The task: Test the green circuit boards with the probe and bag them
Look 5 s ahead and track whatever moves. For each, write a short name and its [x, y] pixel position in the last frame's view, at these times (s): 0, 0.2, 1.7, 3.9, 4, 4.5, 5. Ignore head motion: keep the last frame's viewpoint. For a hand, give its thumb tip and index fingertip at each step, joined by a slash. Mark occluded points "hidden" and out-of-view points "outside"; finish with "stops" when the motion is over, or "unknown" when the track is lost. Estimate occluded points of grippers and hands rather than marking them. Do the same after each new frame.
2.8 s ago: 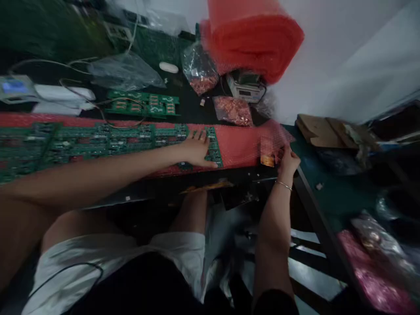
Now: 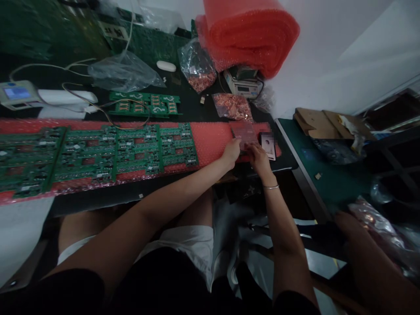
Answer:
red bubble wrap strip: [243, 138] [243, 139] [244, 140] [221, 141] [221, 138] [221, 139] [215, 141]
green circuit board: [177, 147] [177, 147] hidden [215, 144] [215, 142] hidden hidden
green circuit board: [138, 151] [138, 151] [138, 151] [138, 151] [138, 151] [139, 157] [184, 153]
right hand: [247, 151]/[242, 147] [247, 153]/[241, 147] [249, 146]/[251, 135] [225, 143]/[228, 130] [225, 142]/[227, 128] [222, 141]/[221, 127] [218, 141]/[217, 126]

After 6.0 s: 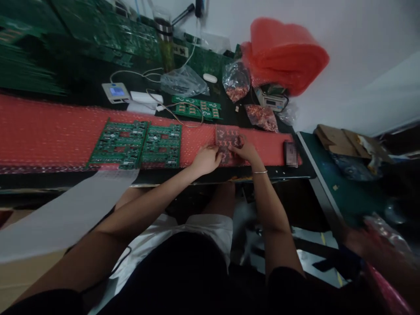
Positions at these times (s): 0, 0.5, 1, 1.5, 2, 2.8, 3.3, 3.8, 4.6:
red bubble wrap strip: [228, 144] [227, 144] [226, 142] [226, 143] [229, 146] [225, 144] [220, 139] [189, 140] [197, 144]
green circuit board: [162, 146] [162, 146] [162, 146] [162, 146] [162, 146] [194, 147] [201, 145] [188, 150] hidden
left hand: [219, 153]/[218, 154] [218, 155]/[216, 149] [211, 157]/[223, 143] [211, 158]/[223, 144] [209, 156]/[210, 146] [207, 158]/[204, 145] [194, 148]/[190, 140] [172, 152]/[180, 149] [169, 170]/[158, 155]
right hand: [230, 147]/[235, 135] [227, 145]/[230, 131] [227, 143]/[230, 131] [225, 145]/[230, 130] [228, 147]/[231, 136] [228, 142]/[230, 128] [216, 139]/[221, 126] [178, 146]/[181, 129] [193, 138]/[199, 138]

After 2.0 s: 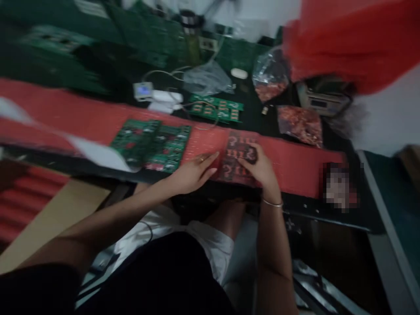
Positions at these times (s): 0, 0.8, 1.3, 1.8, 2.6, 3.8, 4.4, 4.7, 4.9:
red bubble wrap strip: [240, 157] [233, 155] [226, 148] [191, 146] [202, 150] [191, 146] [189, 145] [190, 147] [183, 142]
green circuit board: [169, 149] [201, 151] [208, 150] [195, 154] hidden hidden hidden hidden hidden
green circuit board: [135, 143] [135, 143] [135, 143] [135, 143] [119, 138] [148, 146] [159, 150] [157, 145] [159, 144]
left hand: [209, 167]/[216, 154] [208, 168]/[210, 152] [195, 155]/[194, 144] [171, 156]/[183, 153] [161, 176]/[156, 157] [157, 167]/[172, 144] [163, 164]/[173, 146] [160, 168]/[174, 136] [162, 163]/[171, 131]
right hand: [238, 159]/[246, 144] [236, 154]/[243, 135] [219, 148]/[231, 133] [179, 150]/[187, 131] [197, 143]/[207, 142] [190, 139]/[192, 126] [188, 139]/[191, 126] [188, 139]/[191, 126] [177, 135]/[183, 127]

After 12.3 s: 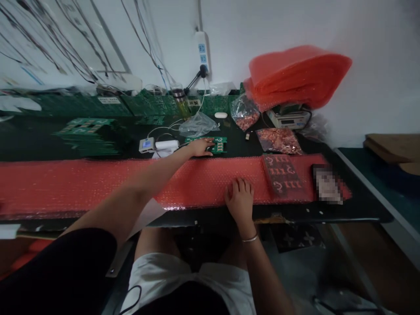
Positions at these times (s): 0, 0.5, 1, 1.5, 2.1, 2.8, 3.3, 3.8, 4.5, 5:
green circuit board: hidden hidden hidden hidden [204, 95] [194, 186] [244, 175] [240, 177] stops
green circuit board: hidden hidden hidden hidden hidden hidden [184, 189] [189, 188] [184, 183] [208, 182]
stack of green circuit boards: [209, 145] [205, 145] [210, 147] [210, 146] [201, 92] [202, 183] [195, 187] [191, 187] [186, 187] [171, 198]
left hand: [211, 155]/[214, 145] [211, 156]/[211, 145] [211, 159]/[213, 138] [208, 156]/[212, 134] [198, 87]/[207, 93] [179, 171]/[202, 169] [170, 175]/[192, 173] unknown
right hand: [229, 188]/[231, 182] [229, 188]/[231, 183] [229, 189]/[232, 183] [228, 189]/[231, 183] [229, 187]/[232, 181] [208, 188]/[216, 184] [243, 175]/[251, 173] [193, 191]/[209, 187] [201, 182]/[211, 178] [232, 181]/[238, 177]

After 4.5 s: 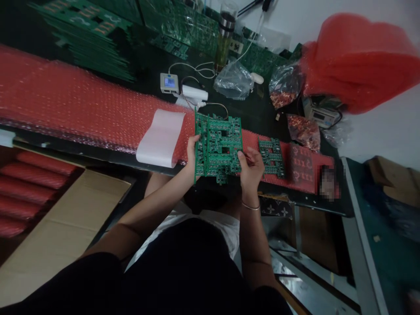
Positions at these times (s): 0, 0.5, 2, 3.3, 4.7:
green circuit board: [223, 147] [242, 153] stops
green circuit board: hidden [197, 154] [207, 151] [216, 145] [216, 145]
green circuit board: hidden hidden hidden [23, 117] [187, 137]
stack of green circuit boards: [211, 149] [195, 153] [203, 151] [19, 117] [151, 127]
white paper strip: [160, 137] [160, 137] [160, 137] [148, 202] [138, 200]
left hand: [197, 132]/[213, 134] [178, 139]/[187, 138] [192, 138]/[202, 137] outside/[9, 75] [148, 132]/[152, 115]
right hand: [242, 151]/[245, 149] [259, 157]/[263, 155] [211, 165]/[217, 165] [143, 231]/[128, 217] [172, 151]/[189, 135]

